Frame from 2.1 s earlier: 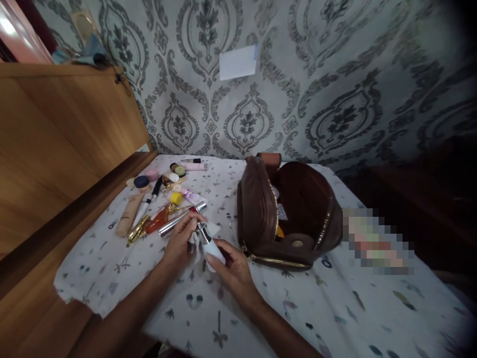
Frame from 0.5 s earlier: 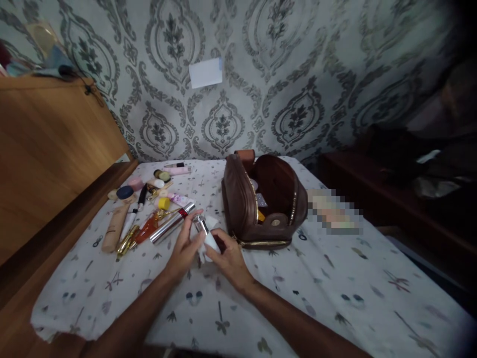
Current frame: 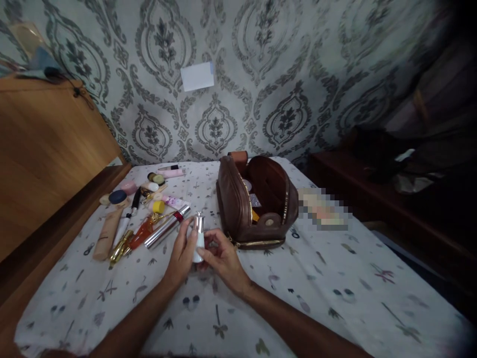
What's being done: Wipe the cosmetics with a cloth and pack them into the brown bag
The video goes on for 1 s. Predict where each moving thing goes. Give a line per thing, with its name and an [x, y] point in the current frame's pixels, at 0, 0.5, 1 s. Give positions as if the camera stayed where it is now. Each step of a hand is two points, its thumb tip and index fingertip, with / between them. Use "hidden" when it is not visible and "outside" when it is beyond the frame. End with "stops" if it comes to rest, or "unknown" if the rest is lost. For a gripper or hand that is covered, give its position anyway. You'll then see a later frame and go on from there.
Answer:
white bottle with silver pump top: [198, 240] [198, 249] [201, 251]
white wiping cloth: [190, 235] [188, 255] [193, 244]
left hand: [197, 228]/[195, 217] [193, 224]/[199, 227] [193, 223]/[200, 226]
right hand: [198, 249]/[202, 240] [203, 241]/[205, 240] [206, 237]/[208, 238]

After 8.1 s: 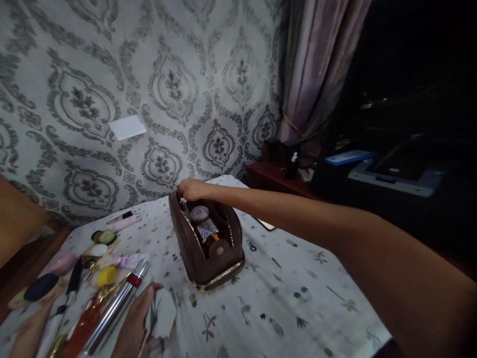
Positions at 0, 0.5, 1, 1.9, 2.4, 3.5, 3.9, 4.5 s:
white wiping cloth: hidden [153, 312] hidden hidden hidden [144, 321] [140, 308] [143, 310]
pink and white squeeze tube: [128, 261] [128, 261] [128, 261] [128, 261] [134, 252] [157, 296] [160, 287] [161, 280]
right hand: [174, 189]/[178, 186] [141, 334]/[150, 336] [146, 322]/[130, 321] [149, 306]/[142, 313] [151, 301]/[147, 309] [140, 328]/[144, 321] [145, 307]/[147, 298] [147, 305]/[150, 292]

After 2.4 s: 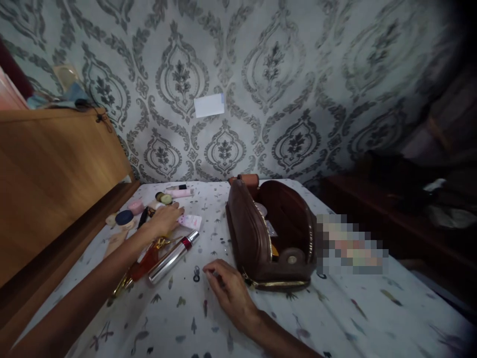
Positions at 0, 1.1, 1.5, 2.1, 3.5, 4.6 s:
white wiping cloth: hidden [203, 285] [199, 272] [199, 275] [177, 268] [193, 268]
pink and white squeeze tube: [188, 221] [214, 270] [217, 264] [215, 257] [200, 260] [201, 269]
left hand: [178, 222]/[182, 217] [209, 253]/[210, 244] [201, 252]/[205, 247] [199, 256]/[201, 259] [171, 240]/[181, 239] [197, 260]/[203, 252]
right hand: [208, 271]/[202, 275] [208, 292]/[202, 285] [213, 277]/[207, 267] [207, 273]/[206, 263] [205, 279]/[208, 264] [205, 282]/[205, 264]

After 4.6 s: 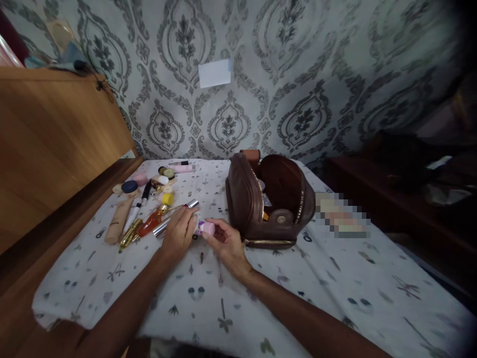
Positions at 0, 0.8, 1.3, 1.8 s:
white wiping cloth: [192, 225] [178, 219] [182, 211] [199, 226]
pink and white squeeze tube: [200, 227] [194, 227] [194, 220] [199, 211]
left hand: [196, 217]/[202, 214] [172, 201]/[177, 209] [183, 207]/[180, 200] [191, 209]/[197, 208]

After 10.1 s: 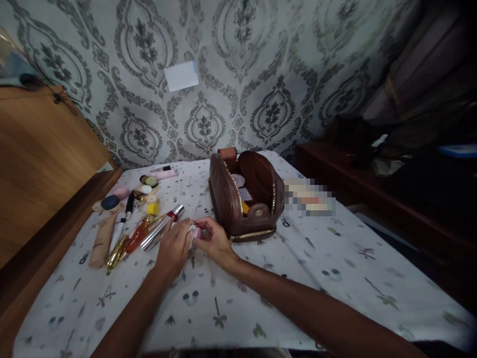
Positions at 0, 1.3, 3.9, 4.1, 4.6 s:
white wiping cloth: [189, 235] [177, 240] [180, 239] [181, 240] [187, 247]
pink and white squeeze tube: [195, 232] [189, 236] [240, 156] [236, 159] hidden
left hand: [189, 231]/[194, 223] [177, 223]/[181, 216] [183, 221]/[181, 223] [184, 225]/[183, 224] [188, 229]/[187, 226]
right hand: [191, 239]/[194, 225] [185, 245]/[191, 232] [241, 150]/[238, 144] [236, 153]/[232, 149] unknown

